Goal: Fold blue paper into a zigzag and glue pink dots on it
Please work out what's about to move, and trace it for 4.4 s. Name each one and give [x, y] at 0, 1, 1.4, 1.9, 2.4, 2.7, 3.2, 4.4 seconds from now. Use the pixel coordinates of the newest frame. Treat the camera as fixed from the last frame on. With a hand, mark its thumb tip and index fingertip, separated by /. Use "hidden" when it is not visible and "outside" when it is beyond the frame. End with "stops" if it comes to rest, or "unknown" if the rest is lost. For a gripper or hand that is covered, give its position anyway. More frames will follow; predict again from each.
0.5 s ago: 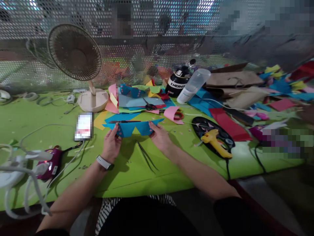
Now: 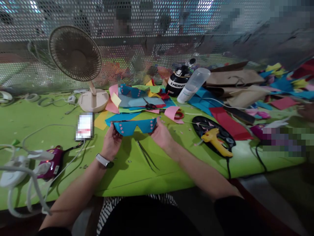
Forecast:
left hand: [113, 123]/[116, 124] [109, 120]/[113, 122] [109, 120]/[113, 122] [113, 122]/[113, 121] [122, 127]/[122, 124] [122, 127]/[123, 130] [122, 128]/[125, 129] [119, 126]/[111, 116]

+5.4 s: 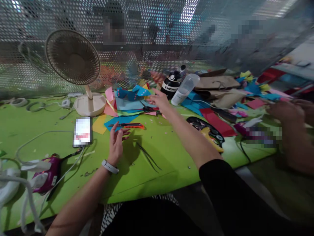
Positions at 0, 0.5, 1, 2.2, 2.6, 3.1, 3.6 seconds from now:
orange utility knife: [129, 125] [129, 125] [129, 125] [129, 125] [129, 125] [111, 109] [109, 115]
left hand: [122, 130]/[119, 123] [130, 132]/[128, 126] [134, 135]/[133, 129] [136, 139]/[137, 133] stops
right hand: [149, 96]/[151, 89] [157, 140]/[156, 142] [167, 125]/[170, 129] [142, 122]/[140, 121] [138, 117]/[138, 118] [113, 116]/[114, 112] [114, 114]/[113, 114]

